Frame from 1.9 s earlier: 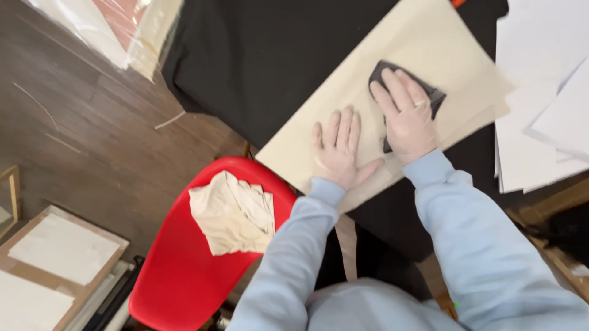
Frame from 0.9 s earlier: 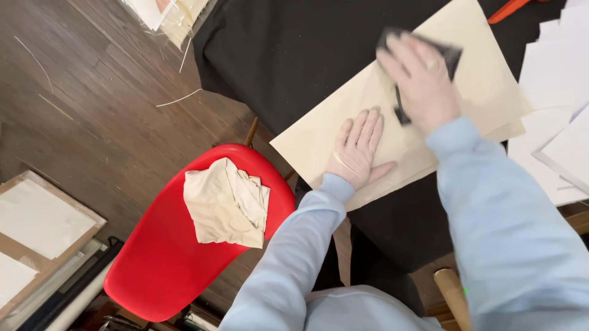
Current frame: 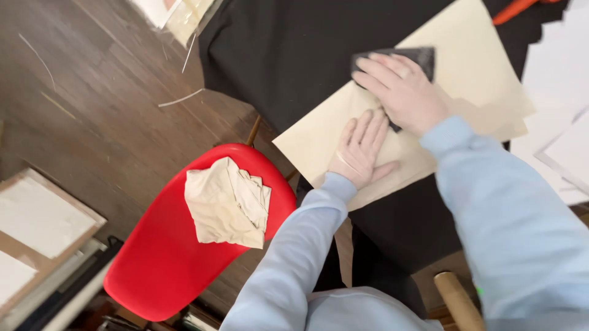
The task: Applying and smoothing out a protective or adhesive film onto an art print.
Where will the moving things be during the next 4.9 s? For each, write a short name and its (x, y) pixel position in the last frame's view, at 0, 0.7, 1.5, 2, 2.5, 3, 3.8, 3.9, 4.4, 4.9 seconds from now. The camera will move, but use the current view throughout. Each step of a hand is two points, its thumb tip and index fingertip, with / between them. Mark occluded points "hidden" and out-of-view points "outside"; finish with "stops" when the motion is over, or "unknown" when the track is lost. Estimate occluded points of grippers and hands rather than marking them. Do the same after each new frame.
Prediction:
dark gray cloth: (398, 74) (465, 104) (347, 120) (368, 110) (332, 177) (443, 175) (374, 207) (368, 221) (401, 177) (487, 128)
left hand: (397, 165)/(383, 117) (483, 136)/(487, 82) (476, 154)/(491, 95) (452, 136)/(480, 98) (449, 143)/(468, 103) (431, 125)/(475, 102) (426, 93)/(457, 88) (427, 98)/(461, 92) (364, 161)/(365, 130) (370, 165)/(357, 126)
right hand: (383, 93)/(361, 74) (417, 124)/(435, 93) (323, 130)/(317, 103) (370, 137)/(376, 109) (307, 188)/(303, 181) (416, 198)/(402, 180) (350, 217)/(336, 202) (347, 239)/(331, 229) (378, 188)/(379, 169) (462, 135)/(468, 110)

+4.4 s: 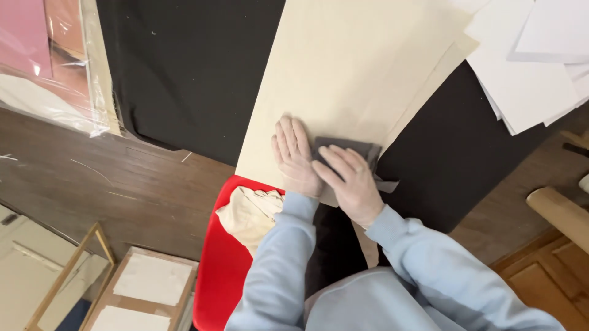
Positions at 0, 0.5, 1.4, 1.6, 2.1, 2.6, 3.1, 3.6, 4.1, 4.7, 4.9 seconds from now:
dark gray cloth: (350, 154) (408, 52) (346, 93) (334, 27) (337, 25) (324, 82) (343, 193) (333, 214) (468, 161) (501, 171) (501, 171)
cream paper sheets: (354, 87) (354, 87) (354, 87) (354, 87) (354, 87) (354, 87) (354, 87) (354, 87) (341, 94) (198, 71) (183, 52)
left hand: (320, 148)/(297, 122) (330, 147)/(294, 119) (329, 145)/(295, 115) (331, 142)/(296, 113) (401, 90)/(373, 39) (433, 72)/(395, 12) (398, 87)/(395, 27) (371, 92)/(379, 37) (294, 126)/(251, 97) (124, 115)/(103, 87) (110, 94)/(68, 63)
right hand: (333, 177)/(320, 160) (386, 75)/(372, 47) (328, 116)/(303, 104) (306, 56)/(275, 37) (321, 93)/(301, 68) (298, 152)/(283, 127) (300, 177)/(284, 156) (337, 234)/(315, 238) (436, 178)/(445, 156) (450, 195)/(455, 180) (403, 192)/(409, 167)

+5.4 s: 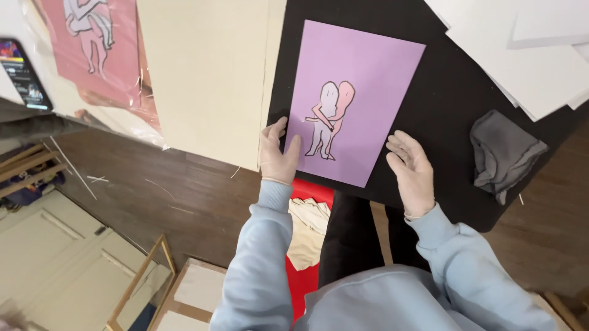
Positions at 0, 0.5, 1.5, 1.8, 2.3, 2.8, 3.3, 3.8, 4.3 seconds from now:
purple art print: (352, 103) (350, 108) (255, 140) (242, 159) (231, 173) (227, 178) (222, 185) (237, 195) (252, 163)
left hand: (297, 138)/(283, 118) (290, 133)/(287, 120) (193, 233)/(195, 197) (182, 243)/(185, 203) (184, 254)/(185, 214) (199, 236)/(197, 203) (204, 226)/(201, 198) (217, 227)/(214, 203) (236, 187)/(229, 166)
right hand: (389, 157)/(395, 133) (396, 146)/(394, 128) (351, 165)/(332, 127) (337, 175)/(315, 128) (343, 185)/(323, 144) (345, 201)/(323, 165) (352, 205)/(330, 173) (354, 191)/(333, 158) (349, 167)/(340, 119)

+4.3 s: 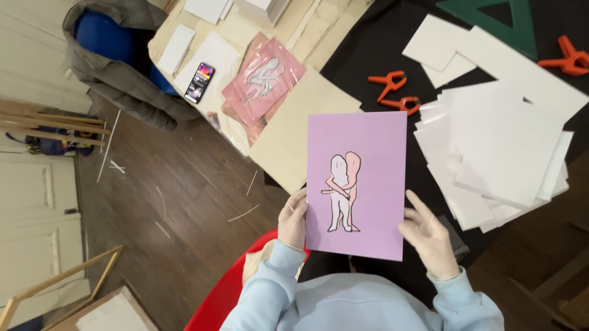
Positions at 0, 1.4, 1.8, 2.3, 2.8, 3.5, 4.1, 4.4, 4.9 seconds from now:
purple art print: (355, 185) outside outside outside outside outside hidden hidden hidden
white adhesive sheet with green grid: hidden (285, 11) (285, 11) (285, 11) (285, 11) (283, 35) (321, 74) (364, 145) (381, 217)
left hand: (306, 205)/(310, 191) (357, 6)/outside (357, 3)/outside (352, 2)/outside (297, 14)/(289, 14) (274, 48)/(272, 58) (290, 118)/(293, 116) (337, 197)/(345, 191) (339, 262)/(348, 252)
right hand: (403, 223)/(408, 195) outside outside (392, 22)/outside (409, 40)/(418, 29) (368, 153)/(371, 147) (399, 192)/(398, 184) unknown

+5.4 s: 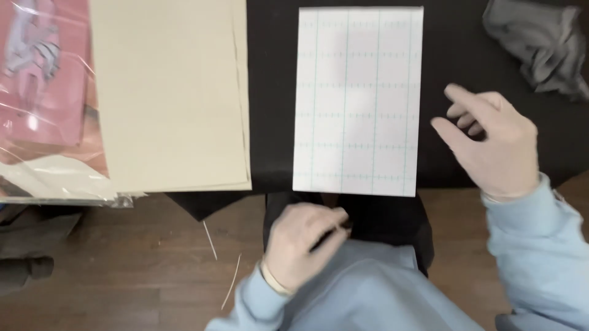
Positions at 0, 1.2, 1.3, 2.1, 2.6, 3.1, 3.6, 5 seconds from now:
white adhesive sheet with green grid: (357, 101) (364, 132) (363, 131) (363, 123) (363, 120) (361, 118) (363, 118) (367, 118)
left hand: (343, 236)/(343, 214) (349, 217)/(345, 163) (349, 216)/(344, 162) (351, 206)/(346, 152) (363, 202)/(351, 161) (368, 198)/(350, 160) (367, 197)/(351, 159) (352, 187)/(353, 157)
right hand: (426, 132)/(446, 89) (393, 218)/(385, 176) (393, 218)/(384, 175) (393, 202)/(391, 172) (392, 196)/(390, 172) (392, 194)/(393, 183) (392, 192)/(396, 183) (399, 184)/(405, 175)

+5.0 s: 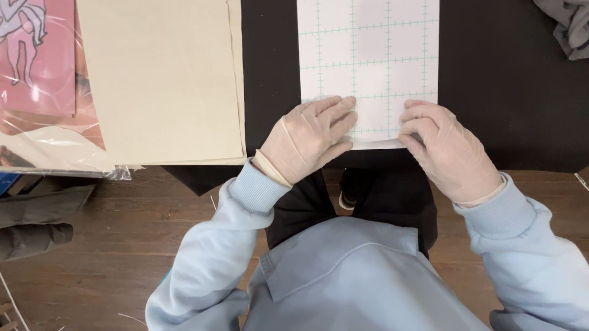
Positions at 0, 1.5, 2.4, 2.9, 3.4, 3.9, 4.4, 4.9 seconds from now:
white adhesive sheet with green grid: (369, 68) (362, 69) stops
left hand: (350, 146)/(351, 112) (381, 184)/(367, 135) (374, 180)/(364, 132) (372, 178)/(365, 132) (372, 176)/(363, 131) (375, 181)/(359, 134) stops
right hand: (402, 142)/(409, 132) (410, 178)/(409, 159) (372, 189)/(384, 137) (366, 191)/(377, 139) (362, 192)/(377, 137) (362, 192)/(373, 138) stops

